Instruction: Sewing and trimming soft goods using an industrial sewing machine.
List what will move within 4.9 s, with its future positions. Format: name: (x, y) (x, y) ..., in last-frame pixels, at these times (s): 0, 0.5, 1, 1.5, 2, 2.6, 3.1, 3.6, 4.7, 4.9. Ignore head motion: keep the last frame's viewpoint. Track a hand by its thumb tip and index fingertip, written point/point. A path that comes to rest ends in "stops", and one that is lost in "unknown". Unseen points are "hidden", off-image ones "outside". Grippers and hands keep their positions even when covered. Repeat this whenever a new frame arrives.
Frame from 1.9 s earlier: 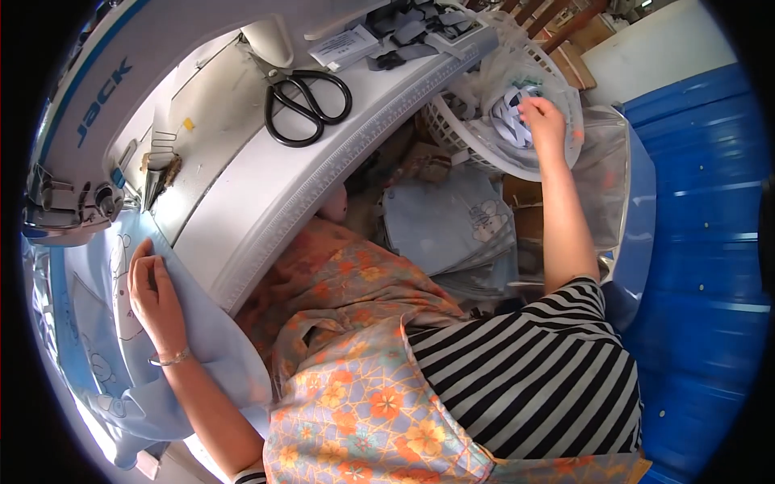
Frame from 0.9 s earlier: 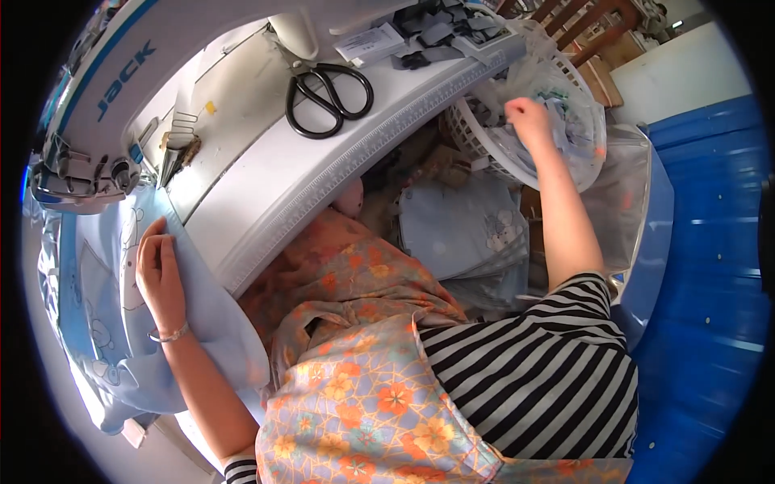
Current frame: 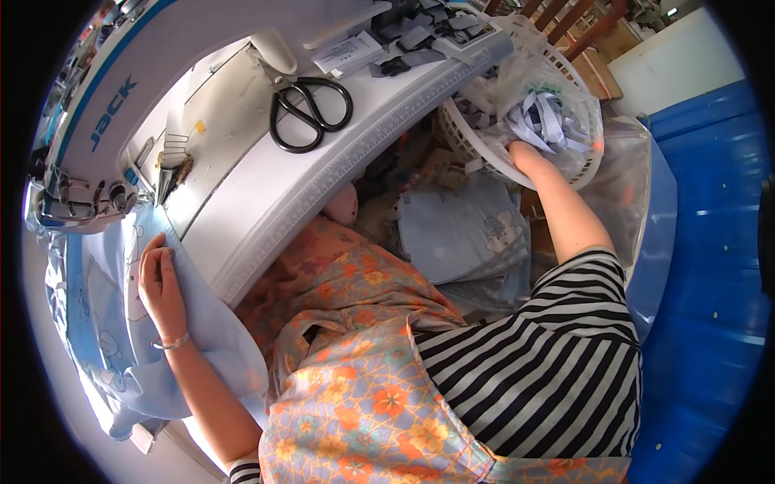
light blue printed fabric cover with clear plastic panel: (115, 315) (119, 311) (125, 310) (135, 331) (135, 331) (135, 331) (135, 327) (135, 324) stops
gray strap loop with black buckle: hidden (522, 153) (381, 139) (172, 263) (173, 263) (178, 262) (170, 212) (166, 205) hidden hidden
left hand: (162, 254)/(168, 253) (163, 252)/(168, 250) (173, 250)/(176, 241) (158, 254)/(176, 255) (162, 248)/(177, 238) (169, 258)/(183, 251) (163, 231)/(165, 225) (172, 235)/(170, 223) (167, 229)/(167, 213) (167, 231)/(167, 218)
right hand: (508, 154)/(504, 151) (522, 145)/(528, 149) (406, 108)/(395, 116) (174, 263)/(170, 255) (177, 252)/(169, 255) (168, 239)/(170, 239) (176, 204)/(185, 202) (174, 196)/(174, 191) (170, 163)/(167, 157) (164, 157)/(162, 150)

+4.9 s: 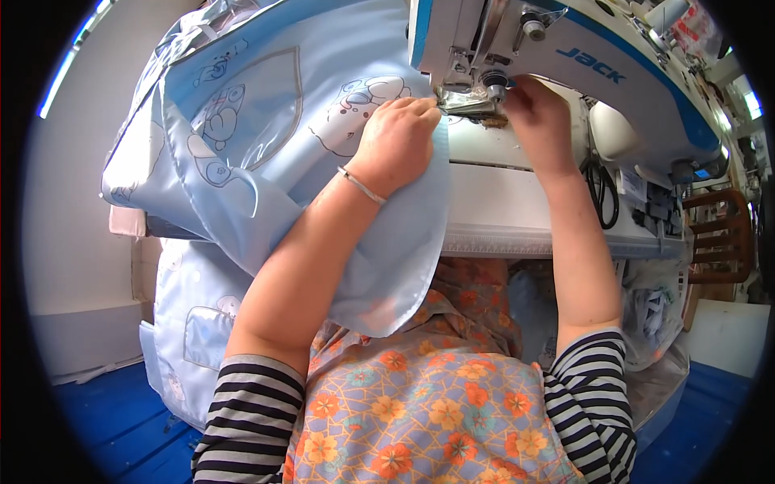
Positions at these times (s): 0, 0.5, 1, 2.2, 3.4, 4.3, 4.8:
light blue printed fabric cover with clear plastic panel: (291, 145) (287, 151) (288, 138) (290, 118) (296, 135) (294, 148) (292, 142)
small white label: hidden hidden hidden (626, 181) (625, 180) (435, 123) (437, 118)
left hand: (421, 131)/(431, 124) (422, 127)/(434, 112) (410, 139)/(417, 120) (406, 142)/(414, 118) (409, 138)/(416, 119) (419, 126)/(426, 116) (428, 135)/(433, 127)
right hand: (504, 97)/(503, 89) (443, 246)/(423, 234) (521, 221)/(512, 206) (627, 183)/(630, 180) (623, 182)/(623, 179) (458, 141)/(446, 128) (459, 144)/(443, 125)

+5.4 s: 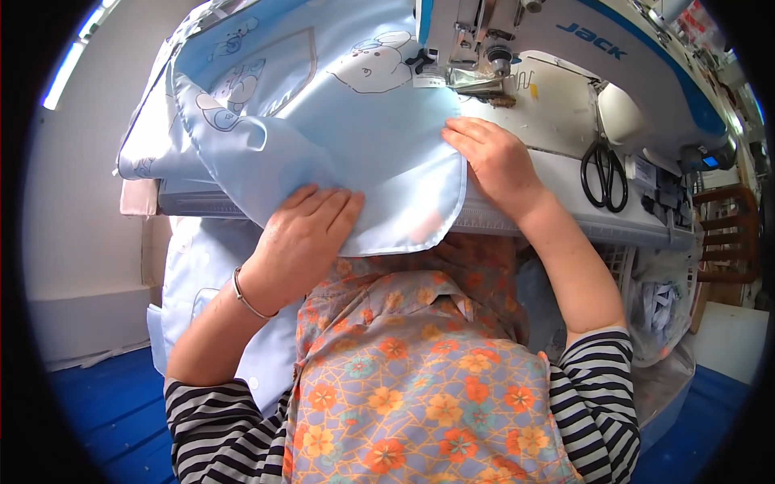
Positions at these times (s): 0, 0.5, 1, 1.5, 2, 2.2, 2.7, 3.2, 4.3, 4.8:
light blue printed fabric cover with clear plastic panel: (309, 115) (300, 101) (300, 74) (297, 85) (316, 86) (304, 59) (268, 117) (305, 155) (311, 113) (278, 96)
left hand: (335, 240)/(357, 196) (319, 184)/(354, 142) (335, 149)/(369, 115) (351, 165)/(358, 145) (435, 174)/(433, 169) (351, 139)/(348, 129) (187, 229)/(186, 232) (413, 350)/(420, 335) (421, 163)/(439, 136) (337, 172)/(351, 148)
right hand: (468, 148)/(448, 133) (467, 148)/(446, 132) (462, 128)/(445, 112) (453, 127)/(439, 105) (465, 133)/(450, 112) (464, 130)/(448, 110) (401, 210)/(394, 194) (437, 338)/(424, 326) (435, 253)/(427, 244) (446, 172)/(443, 166)

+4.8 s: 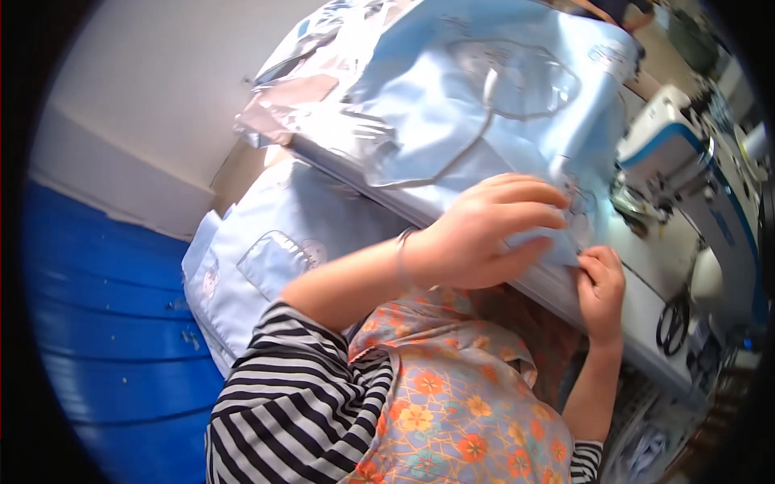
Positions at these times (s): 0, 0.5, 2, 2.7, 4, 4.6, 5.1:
light blue printed fabric cover with clear plastic panel: (478, 127) (454, 119) (462, 175) (458, 152) (466, 125) stops
black-handled scissors: (676, 315) (676, 315) (676, 315) (676, 315) (657, 330) (536, 320) (653, 326)
left hand: (521, 235)/(541, 222) (357, 130)/(365, 123) (269, 179)/(273, 168) (298, 155)/(301, 151) (472, 317)/(496, 317) (453, 325)/(473, 326) (433, 289)/(448, 289)
right hand: (578, 269)/(579, 263) (507, 275)/(519, 261) (530, 344)/(529, 333) (577, 235)/(595, 212) (655, 339)/(666, 315) (549, 321)/(530, 286) (651, 312)/(659, 303)

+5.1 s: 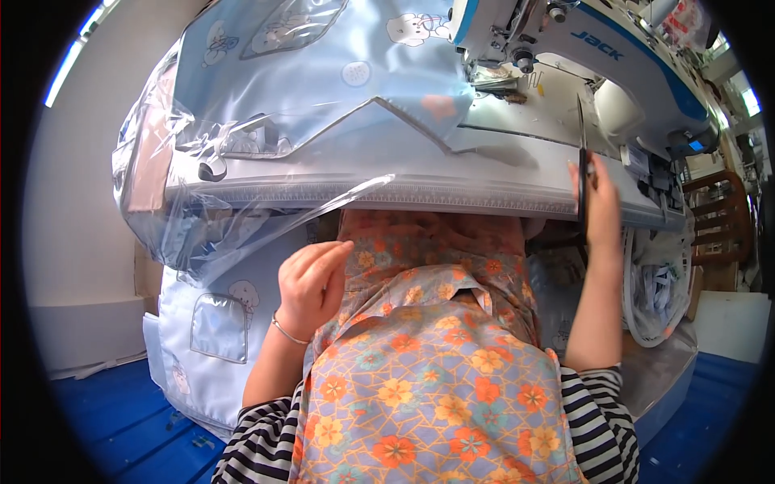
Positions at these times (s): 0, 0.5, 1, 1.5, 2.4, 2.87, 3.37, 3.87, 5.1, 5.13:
light blue printed fabric cover with clear plastic panel: (297, 97) (297, 97) (288, 78) (316, 106) (317, 83) (316, 78) (320, 72) (313, 73) (287, 92) (288, 92)
black-handled scissors: (584, 175) (595, 148) stops
gray binding tape scrap: (499, 155) (425, 227) hidden hidden hidden hidden hidden hidden hidden hidden
left hand: (337, 259)/(349, 250) (344, 202)/(359, 181) (430, 116)/(448, 111) (467, 146)/(475, 116) (449, 145)/(468, 129) (452, 121)/(466, 109) (453, 110)/(466, 94) (462, 112)/(475, 100) (139, 204)/(126, 225) (141, 200)/(128, 222)
right hand: (573, 164)/(577, 153) (446, 235)/(438, 203) (300, 211)/(295, 207) (427, 315)/(426, 308) (430, 247)/(428, 244) (429, 208)/(428, 204) (448, 187)/(448, 183) (451, 178)/(450, 174) (368, 242)/(358, 208) (364, 235)/(354, 207)

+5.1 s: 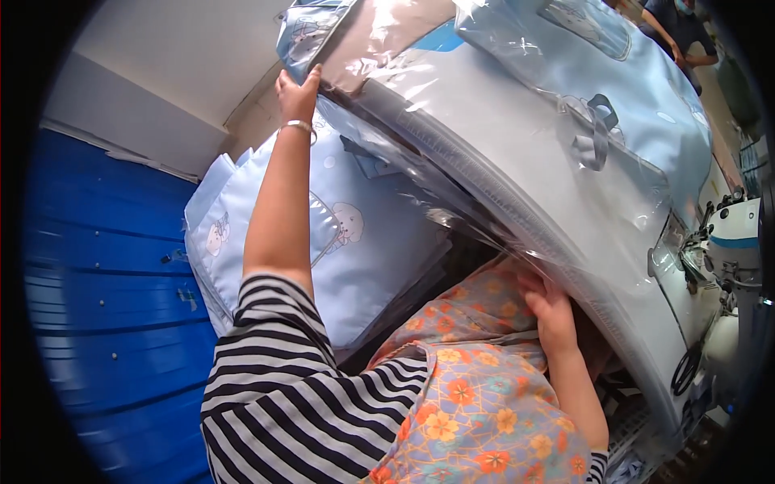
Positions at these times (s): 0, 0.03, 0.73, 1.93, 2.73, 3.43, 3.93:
light blue printed fabric cover with clear plastic panel: (545, 103) (544, 102) (539, 100) (535, 165) (496, 177) (494, 168) (574, 219)
left hand: (319, 66)/(283, 72) (323, 64)/(286, 71) (297, 57)/(289, 68) (287, 150)/(304, 147) (163, 119)/(184, 108) (159, 102)/(153, 93) unknown
right hand: (529, 301)/(539, 264) (532, 294)/(537, 261) (519, 278)/(524, 252) outside (575, 405)/(582, 404) (573, 428)/(578, 430) (558, 409)/(565, 407)

